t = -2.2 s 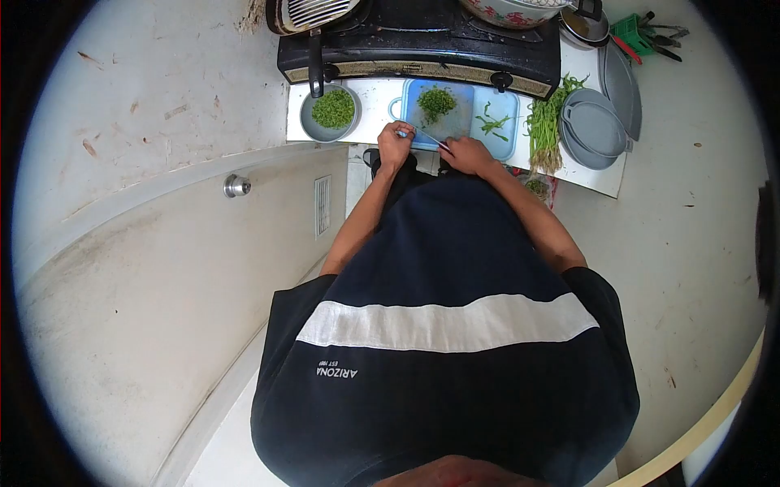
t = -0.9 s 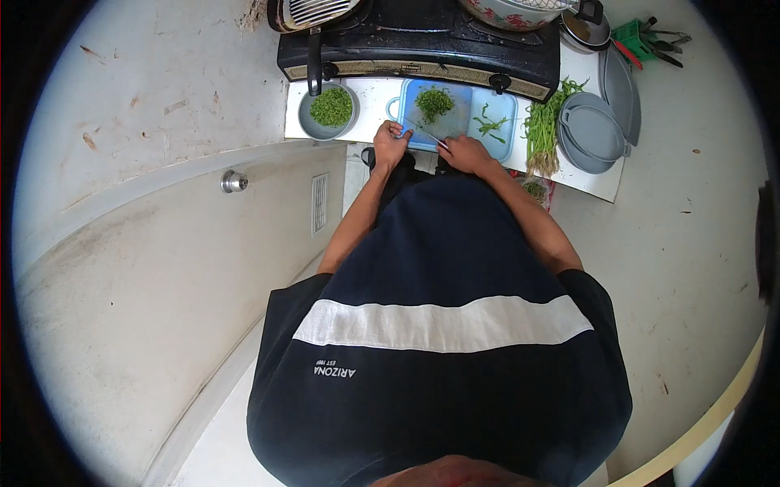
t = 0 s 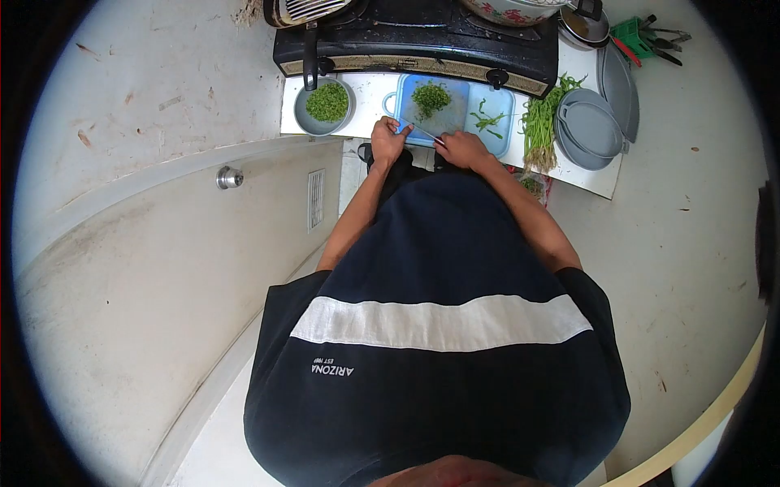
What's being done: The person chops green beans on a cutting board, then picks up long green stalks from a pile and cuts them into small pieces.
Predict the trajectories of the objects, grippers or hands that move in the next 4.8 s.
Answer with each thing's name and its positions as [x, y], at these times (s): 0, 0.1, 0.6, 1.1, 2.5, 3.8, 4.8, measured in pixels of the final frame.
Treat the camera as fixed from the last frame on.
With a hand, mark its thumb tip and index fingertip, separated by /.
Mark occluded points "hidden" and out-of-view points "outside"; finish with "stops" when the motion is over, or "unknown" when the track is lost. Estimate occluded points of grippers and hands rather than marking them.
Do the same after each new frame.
small kitchen knife: [430, 135] [429, 134] [434, 136] [432, 133] [439, 132] [481, 193] [494, 195]
left hand: [412, 128]/[397, 128] [412, 129]/[397, 128] [412, 129]/[396, 131] [403, 136]/[395, 137] [409, 113]/[414, 93] [485, 117]/[491, 114] [484, 114]/[489, 112]
right hand: [434, 146]/[446, 145] [435, 145]/[446, 144] [439, 147]/[451, 146] [440, 148]/[451, 145] [442, 149]/[455, 154] [474, 195]/[473, 207] [488, 197]/[487, 208]

